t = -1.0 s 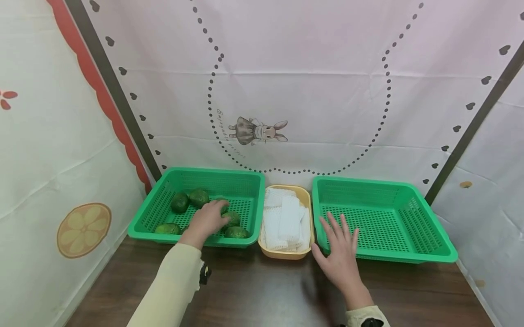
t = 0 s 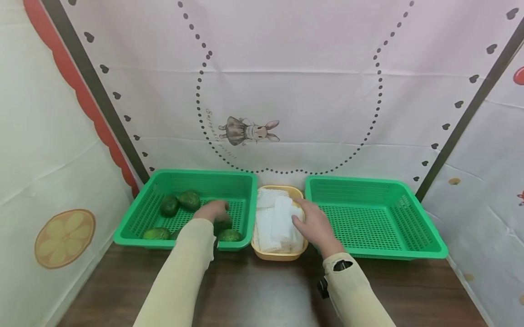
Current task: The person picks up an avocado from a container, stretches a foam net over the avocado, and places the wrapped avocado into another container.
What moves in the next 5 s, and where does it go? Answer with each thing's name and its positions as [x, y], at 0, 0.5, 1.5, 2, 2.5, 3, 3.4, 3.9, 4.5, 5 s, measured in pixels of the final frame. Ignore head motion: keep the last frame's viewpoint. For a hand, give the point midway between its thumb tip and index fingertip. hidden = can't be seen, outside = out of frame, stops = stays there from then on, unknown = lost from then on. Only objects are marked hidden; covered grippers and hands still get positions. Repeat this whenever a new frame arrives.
green avocado: [224, 223] [223, 220] [254, 210] [271, 238] [271, 270] [266, 280] [266, 279] stops
white foam net: [282, 219] [282, 219] [282, 219] [282, 219] [282, 219] [282, 219] [282, 219] [282, 219] [280, 214] [279, 208]
left hand: [220, 211] [216, 216] [246, 207] [264, 235] [264, 266] [258, 276] [259, 274] [260, 269] [253, 257] [256, 242]
right hand: [283, 206] [269, 220] [275, 227] [279, 234] [282, 235] [278, 239] [275, 238] [270, 231] [271, 227] [286, 214]

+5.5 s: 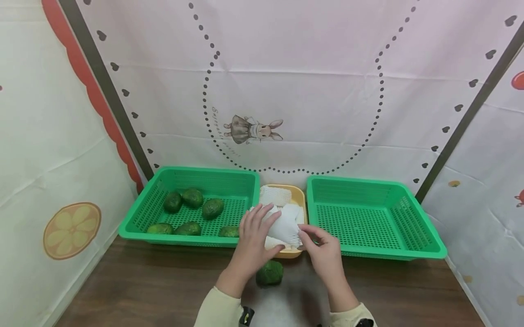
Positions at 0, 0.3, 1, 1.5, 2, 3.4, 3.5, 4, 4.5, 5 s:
green avocado: [269, 272] [269, 272] [269, 272] [269, 272] [269, 272] [299, 234] [299, 236] [294, 246] [289, 253] [286, 256]
white foam net: [281, 227] [284, 228] [286, 248] [282, 245] [265, 242] [269, 244] [269, 246] [271, 249] [272, 253] [270, 257]
left hand: [270, 229] [267, 227] [271, 246] [263, 244] [246, 243] [253, 246] [253, 248] [260, 250] [266, 253] [271, 256]
right hand: [287, 227] [290, 227] [275, 246] [273, 241] [267, 260] [292, 236] [292, 238] [286, 248] [281, 253] [280, 256]

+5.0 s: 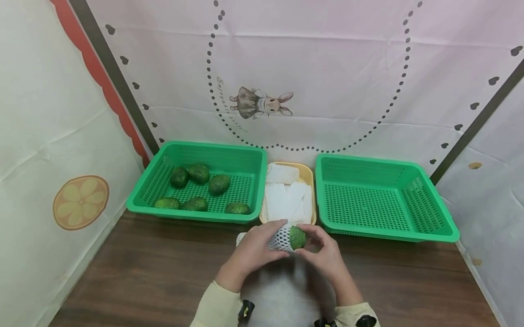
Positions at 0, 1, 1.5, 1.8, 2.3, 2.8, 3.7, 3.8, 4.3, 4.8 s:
green avocado: [292, 238] [289, 242] [287, 242] [289, 241] [288, 244] [290, 246] [291, 227] [290, 228] [287, 233] [293, 238]
white foam net: [276, 239] [277, 243] [278, 243] [286, 241] [288, 244] [290, 246] [293, 227] [292, 228] [290, 233] [293, 238]
left hand: [277, 237] [283, 240] [286, 238] [283, 239] [278, 243] [282, 244] [285, 226] [282, 227] [281, 231] [287, 233]
right hand: [286, 237] [284, 241] [283, 243] [291, 243] [294, 244] [292, 244] [295, 225] [296, 225] [299, 226] [281, 235]

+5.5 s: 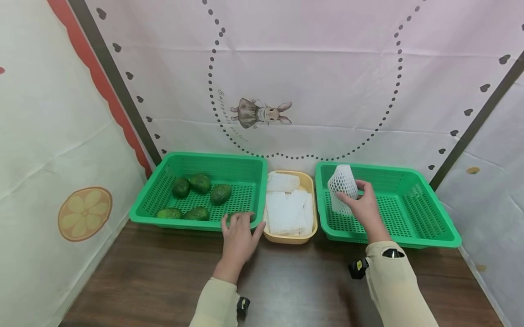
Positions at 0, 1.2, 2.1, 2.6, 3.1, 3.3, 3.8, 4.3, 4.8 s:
green avocado: [342, 186] [337, 215] stops
green avocado: [239, 215] [239, 215] [239, 215] [239, 215] [239, 215] [239, 215] [242, 215] [241, 196] [252, 190]
white foam net: [342, 187] [337, 214] stops
left hand: [249, 216] [249, 217] [249, 217] [238, 208] [213, 190] [230, 207] [233, 214] [233, 195] [245, 189]
right hand: [336, 185] [335, 207] [335, 207] [359, 204] [356, 225] [348, 226] [347, 226] [340, 224] [296, 205]

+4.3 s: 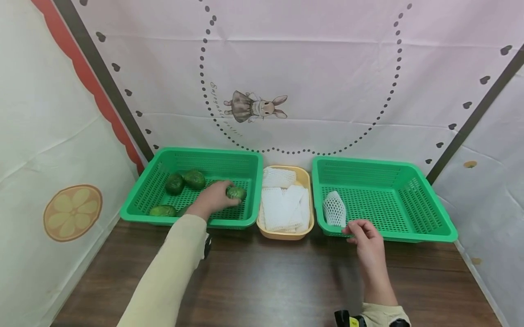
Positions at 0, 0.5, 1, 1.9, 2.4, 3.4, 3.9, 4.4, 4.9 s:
green avocado: [236, 193] [246, 188] [253, 193] [260, 224] [268, 244] [272, 257] stops
left hand: [228, 192] [240, 186] [247, 190] [256, 222] [262, 242] [265, 254] [266, 253] [267, 254] [264, 233]
right hand: [336, 221] [292, 202] [274, 208] [272, 211] [271, 211] [275, 203] stops

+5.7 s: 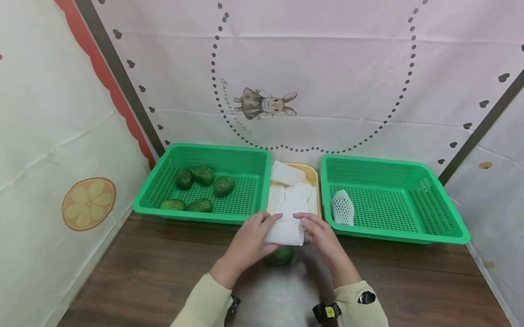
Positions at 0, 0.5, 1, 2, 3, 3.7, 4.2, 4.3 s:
green avocado: [279, 255] [279, 255] [279, 255] [294, 243] [289, 244] [287, 244] [291, 238] [292, 237]
white foam net: [285, 230] [285, 241] [272, 242] [259, 242] [268, 246] [267, 246] [272, 239] [274, 237]
left hand: [270, 229] [272, 240] [252, 240] [243, 243] [265, 245] [272, 243] [280, 237] [282, 236]
right hand: [286, 216] [282, 236] [278, 234] [283, 240] [278, 241] [288, 239] [291, 234] [291, 233]

